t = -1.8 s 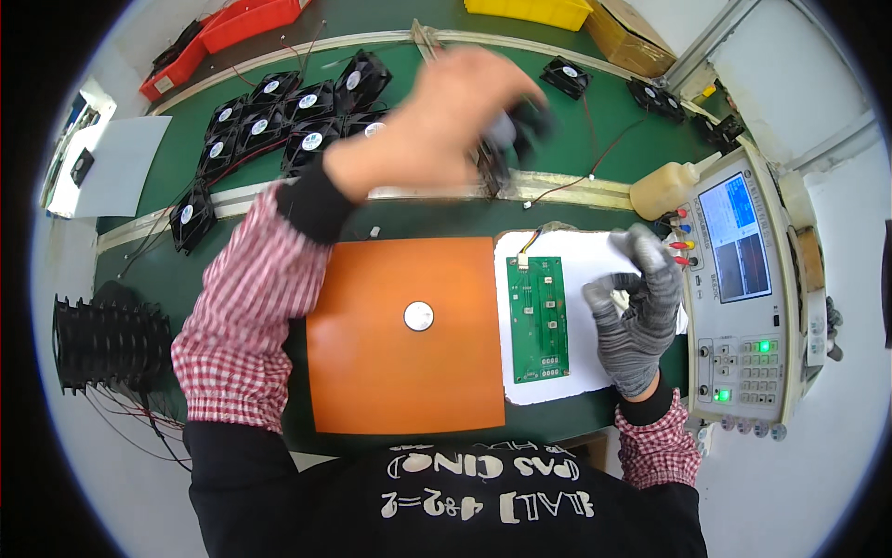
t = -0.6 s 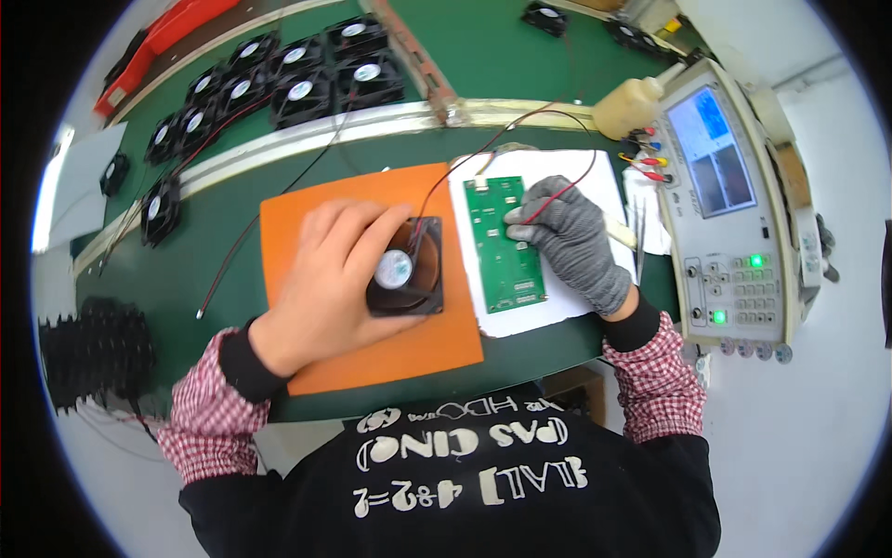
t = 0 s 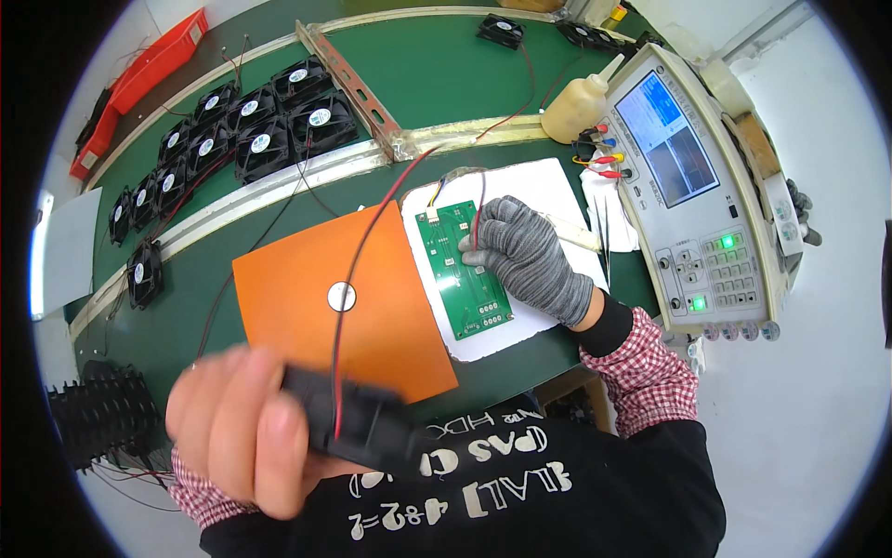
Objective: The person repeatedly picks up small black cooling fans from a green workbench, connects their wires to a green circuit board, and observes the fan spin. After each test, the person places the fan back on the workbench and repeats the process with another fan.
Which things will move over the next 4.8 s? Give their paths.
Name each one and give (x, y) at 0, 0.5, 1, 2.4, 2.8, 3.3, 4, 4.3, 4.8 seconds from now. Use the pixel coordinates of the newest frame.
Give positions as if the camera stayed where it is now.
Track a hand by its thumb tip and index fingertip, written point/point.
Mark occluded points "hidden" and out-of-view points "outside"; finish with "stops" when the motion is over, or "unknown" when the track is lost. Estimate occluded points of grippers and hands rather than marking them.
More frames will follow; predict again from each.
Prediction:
black cooling fan: (348, 418) (555, 31) stops
black cooling fan: (322, 123) (344, 120) (88, 227) (314, 307) (318, 347) (434, 208) (502, 29) stops
black cooling fan: (262, 148) (262, 148) (262, 148) (262, 148) (262, 148) (262, 148) (438, 428) (293, 287) (348, 307)
left hand: (375, 423)/(275, 361) (359, 160)/(345, 157) (101, 183)/(101, 161) (337, 339)/(304, 254) (332, 382)/(319, 283) (367, 243)/(358, 140) (362, 441)/(366, 432) (263, 332)/(263, 323) (368, 353)/(340, 254)
right hand: (474, 256)/(471, 242) (488, 248)/(491, 195) (498, 378)/(484, 367) (482, 257)/(478, 244) (485, 256)/(478, 243) (483, 252)/(480, 243) (479, 308)/(439, 299) (495, 248)/(485, 234) (480, 255)/(485, 243)

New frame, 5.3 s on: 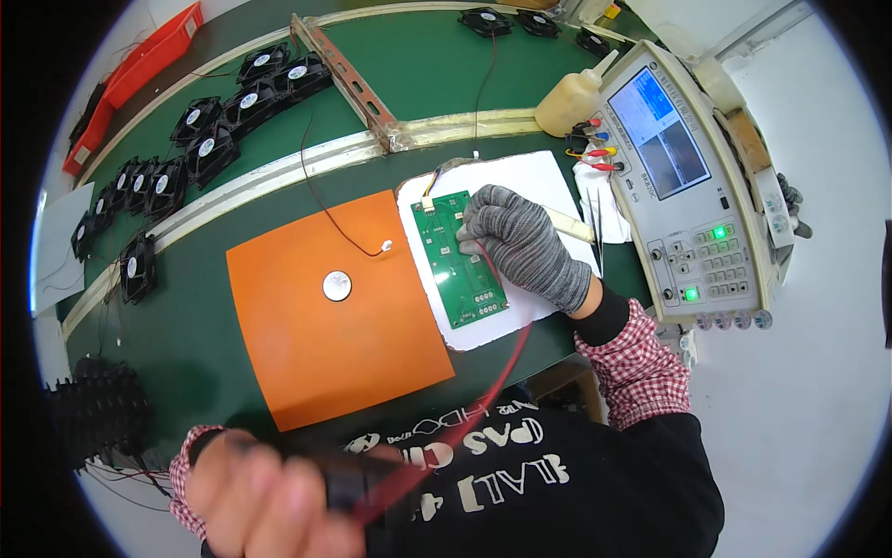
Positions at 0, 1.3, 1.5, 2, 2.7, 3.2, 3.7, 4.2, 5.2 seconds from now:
black cooling fan: (341, 491) (460, 16) stops
black cooling fan: (301, 77) (363, 111) (226, 131) (348, 277) (353, 323) (273, 435) (524, 23) stops
black cooling fan: (252, 105) (252, 105) (252, 105) (252, 105) (252, 105) (252, 105) (331, 223) (444, 359) (337, 292)
left hand: (345, 437)/(296, 447) (385, 172)/(371, 175) (263, 142)/(246, 139) (346, 288)/(328, 245) (374, 358)/(358, 293) (273, 475)/(299, 343) (359, 87)/(329, 25) (413, 393)/(448, 389) (347, 332)/(335, 226)
right hand: (455, 254)/(459, 239) (467, 237)/(455, 169) (453, 329)/(425, 315) (465, 239)/(464, 231) (465, 247)/(464, 235) (465, 251)/(464, 240) (465, 238)/(468, 220) (449, 301)/(410, 259) (456, 254)/(454, 237)

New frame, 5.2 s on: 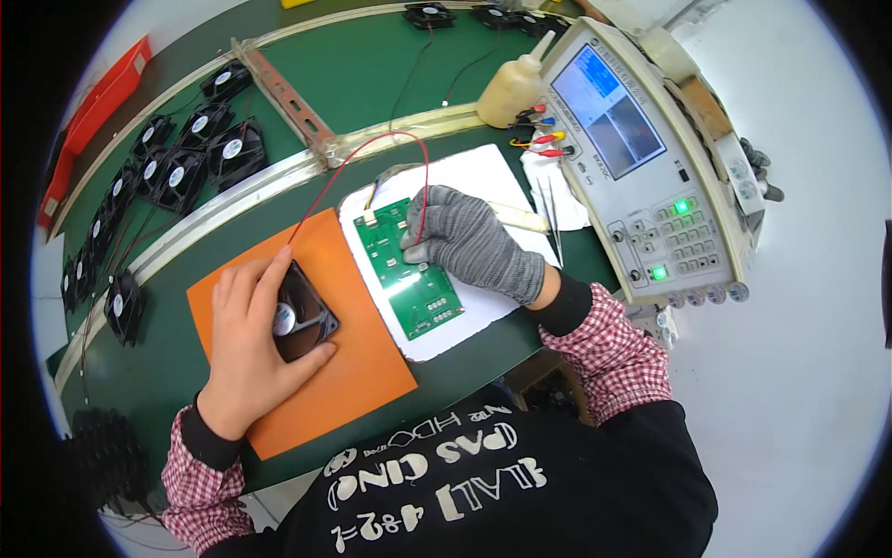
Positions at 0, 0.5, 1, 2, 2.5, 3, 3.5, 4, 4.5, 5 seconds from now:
black cooling fan: (295, 312) (211, 465) (425, 107) (467, 21) stops
black cooling fan: (237, 152) (237, 152) (237, 152) (209, 295) (302, 322) (202, 500) (278, 345) (379, 30) stops
black cooling fan: (178, 179) (178, 179) (178, 179) (178, 179) (178, 179) (178, 179) (178, 179) (223, 147) (188, 244) (179, 259)
left hand: (313, 350)/(287, 248) (243, 479)/(301, 444) (370, 211)/(354, 97) (263, 315)/(190, 230) (347, 373)/(306, 262) (248, 545)/(312, 486) (308, 348)/(214, 305) (237, 172)/(227, 166) (196, 325)/(191, 316) (187, 336)/(178, 328)
right hand: (414, 261)/(411, 244) (416, 261)/(417, 246) (419, 264)/(421, 245) (428, 241)/(420, 231) (428, 253)/(427, 242) (420, 259)/(421, 246) (417, 257)/(423, 244) (426, 237)/(431, 195) (440, 260)/(421, 248) (457, 247)/(437, 234)

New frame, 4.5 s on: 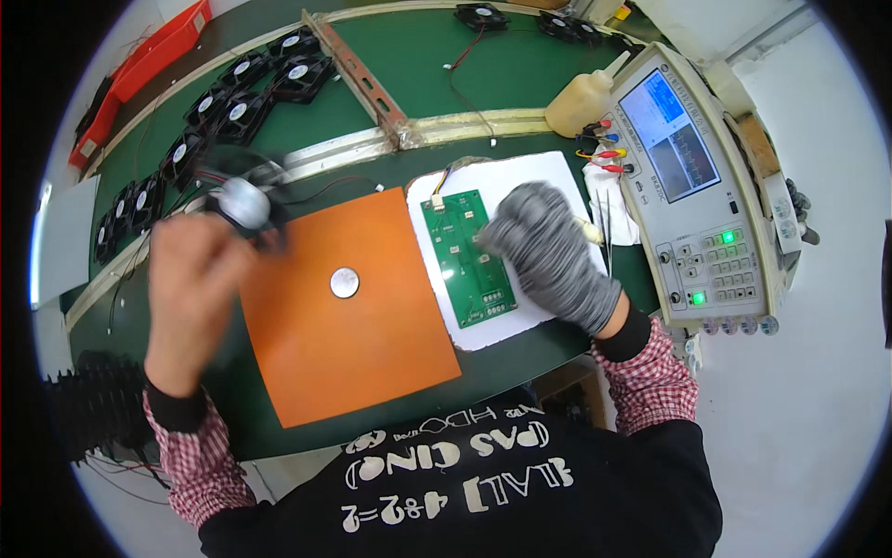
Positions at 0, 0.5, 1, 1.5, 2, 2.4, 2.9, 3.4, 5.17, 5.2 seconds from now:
black cooling fan: (244, 199) (230, 215) (346, 291) (356, 287) (242, 425) (341, 326) (519, 25) stops
black cooling fan: (301, 77) (301, 77) (301, 77) (301, 77) (301, 77) (301, 77) (329, 80) (364, 87) (246, 435) (265, 434)
left hand: (239, 283)/(235, 273) (226, 292)/(220, 282) (345, 317)/(325, 243) (374, 332)/(358, 237) (279, 473)/(360, 435) (365, 348)/(289, 262) (325, 97)/(340, 47) (371, 125)/(359, 64) (285, 422)/(271, 337) (272, 411)/(243, 333)
right hand: (497, 253)/(481, 239) (514, 243)/(497, 227) (484, 238)/(481, 228) (484, 242)/(475, 234) (478, 246)/(473, 234) (480, 243)/(475, 235) (484, 232)/(485, 188) (459, 276)/(452, 206) (474, 246)/(470, 234) (474, 245)/(470, 235)

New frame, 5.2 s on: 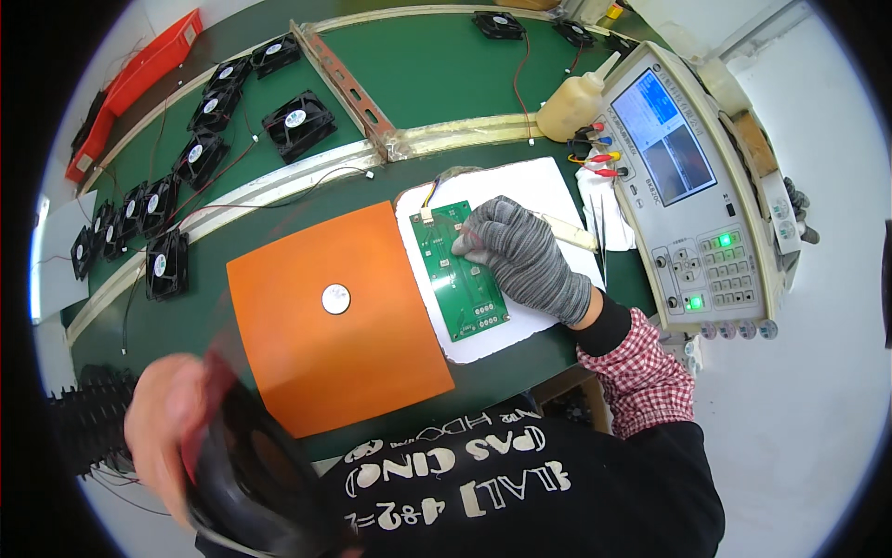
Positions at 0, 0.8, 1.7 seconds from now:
black cooling fan: (258, 474) (433, 53) (433, 53)
black cooling fan: (297, 123) hidden (336, 305)
left hand: (264, 449)/(230, 373) (440, 389)/(490, 364) (345, 341)/(321, 246)
right hand: (461, 259)/(456, 249) (462, 295)/(447, 238) (462, 256)/(474, 245)

